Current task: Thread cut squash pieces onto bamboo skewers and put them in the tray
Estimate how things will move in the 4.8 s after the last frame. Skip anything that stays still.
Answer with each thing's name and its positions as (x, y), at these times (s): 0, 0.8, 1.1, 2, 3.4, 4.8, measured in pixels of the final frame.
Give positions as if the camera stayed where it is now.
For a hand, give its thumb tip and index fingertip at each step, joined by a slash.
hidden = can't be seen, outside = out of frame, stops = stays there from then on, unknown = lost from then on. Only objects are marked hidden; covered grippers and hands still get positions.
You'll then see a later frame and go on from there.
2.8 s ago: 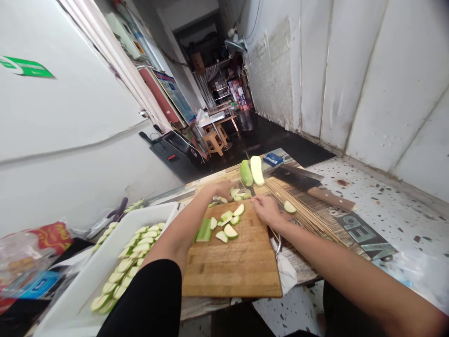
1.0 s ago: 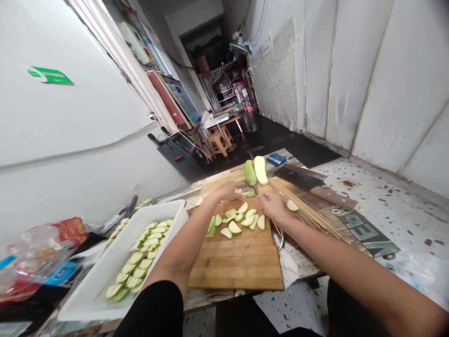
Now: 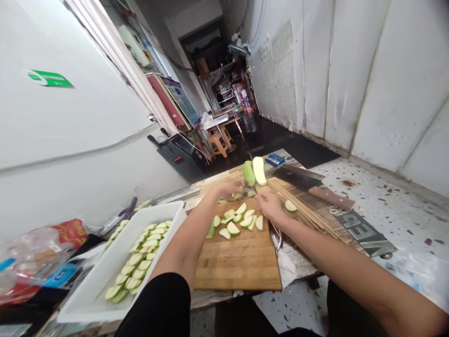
left hand: (244, 194)/(245, 189) (254, 196)/(255, 193) (239, 202)/(242, 200) (220, 202)/(214, 196) (220, 204)/(220, 193) (229, 192)/(222, 185)

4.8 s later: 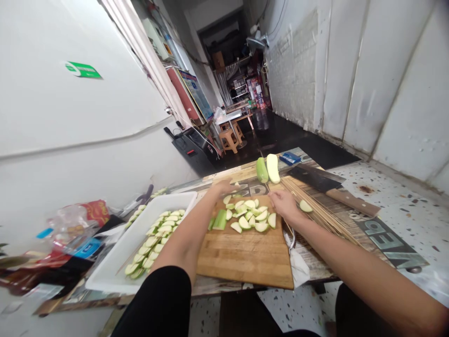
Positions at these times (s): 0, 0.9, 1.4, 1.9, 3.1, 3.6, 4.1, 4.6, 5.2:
wooden cutting board: (244, 238) (244, 238) (244, 238) (244, 238) (244, 238) (244, 238) (243, 238) (242, 239) (230, 240)
pale squash slice: hidden hidden (244, 190) (248, 193) (268, 201) stops
left hand: (241, 187)/(234, 180) (246, 197)/(243, 191) (243, 196)/(245, 192) (244, 197)/(249, 197) (256, 197)/(267, 191) (217, 207)/(218, 201) (212, 228)/(216, 217) (211, 230)/(206, 225) (209, 237)/(206, 226)

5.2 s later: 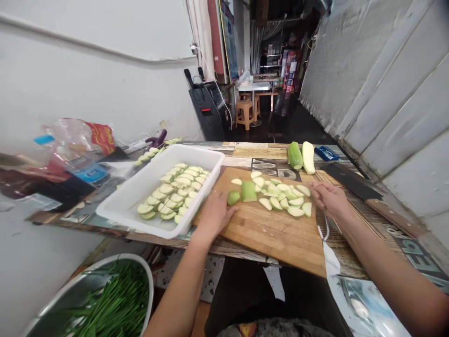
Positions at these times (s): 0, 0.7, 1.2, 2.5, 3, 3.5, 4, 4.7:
bamboo skewer: (323, 198) (322, 197) (323, 199) (276, 216) (269, 216) stops
left hand: (235, 205)/(233, 194) (237, 204)/(236, 195) (235, 201)/(236, 191) (247, 194)/(247, 190) (241, 194)/(243, 195) (241, 194)/(242, 195) (246, 193)/(243, 195) (248, 193)/(245, 193)
right hand: (312, 184)/(309, 186) (312, 185)/(310, 187) (315, 185)/(313, 188) (287, 223)/(276, 218) (280, 225)/(269, 218) (280, 225)/(268, 218) (280, 224)/(269, 220) (279, 224)/(269, 224)

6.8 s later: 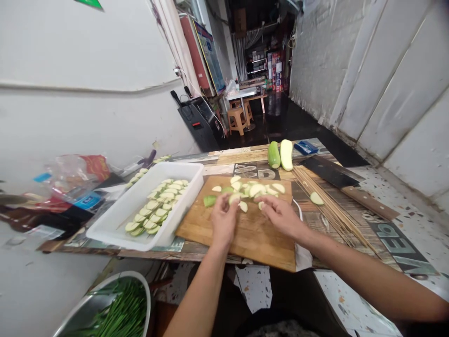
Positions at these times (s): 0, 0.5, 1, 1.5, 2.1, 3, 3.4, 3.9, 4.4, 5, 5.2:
bamboo skewer: (260, 200) (241, 220) (241, 220) (242, 220) (243, 220) (244, 219) (249, 215) (247, 215) (246, 219) (263, 193) (262, 194)
half-moon squash slice: (257, 190) (237, 216) (237, 216) (237, 217) (238, 217) (239, 215) (241, 208) (239, 209) (237, 213) (258, 185) (257, 183)
half-moon squash slice: (234, 198) (212, 200) (212, 200) (213, 200) (217, 201) (220, 200) (232, 203) (230, 202) (229, 206) (202, 209) (198, 209)
left hand: (240, 200)/(234, 194) (209, 200)/(210, 197) (210, 200)/(210, 198) (211, 200)/(211, 198) (214, 201)/(214, 199) (218, 201)/(218, 198) (227, 200)/(231, 199) (230, 203)/(229, 199) (226, 207)/(224, 203) (199, 210)/(198, 204) (227, 208)/(226, 199)
right hand: (261, 204)/(254, 204) (250, 225)/(244, 234) (251, 226)/(244, 232) (251, 226)/(243, 230) (252, 226)/(246, 234) (251, 226)/(245, 231) (253, 222)/(245, 225) (253, 221)/(244, 221) (252, 223)/(244, 227) (266, 199)/(259, 200) (266, 197)/(259, 198)

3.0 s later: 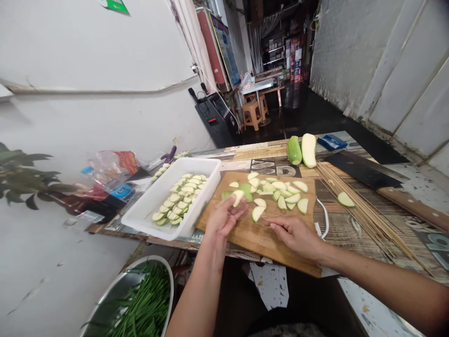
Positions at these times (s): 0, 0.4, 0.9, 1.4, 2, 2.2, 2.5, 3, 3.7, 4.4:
bamboo skewer: (263, 217) (268, 214) (267, 213) (265, 218) (284, 192) (284, 192) (281, 197) (273, 206) (263, 219) (263, 219)
half-moon squash slice: (258, 213) (260, 206) (258, 207) (256, 211) (278, 182) (278, 181) (275, 186) (265, 197) (257, 215) (257, 215)
half-moon squash slice: (238, 197) (250, 200) (248, 199) (247, 203) (219, 204) (215, 204) stops
half-moon squash slice: (260, 202) (260, 202) (260, 202) (260, 202) (260, 202) (260, 202) (261, 203) (247, 198) (231, 195) (232, 196)
left hand: (236, 197)/(236, 195) (245, 197)/(249, 196) (248, 201)/(248, 196) (244, 204)/(242, 200) (217, 205)/(216, 199) (245, 205)/(244, 196) (261, 206)/(258, 200) (248, 203)/(248, 197) (228, 197)/(227, 195) (229, 198)/(229, 196)
right hand: (271, 225)/(264, 230) (273, 221)/(264, 223) (273, 220)/(263, 219) (272, 223)/(263, 225) (288, 198)/(279, 198) (288, 196)/(279, 197) (285, 201)/(276, 202) (279, 213)/(269, 211) (273, 227)/(262, 225) (272, 226)/(262, 224)

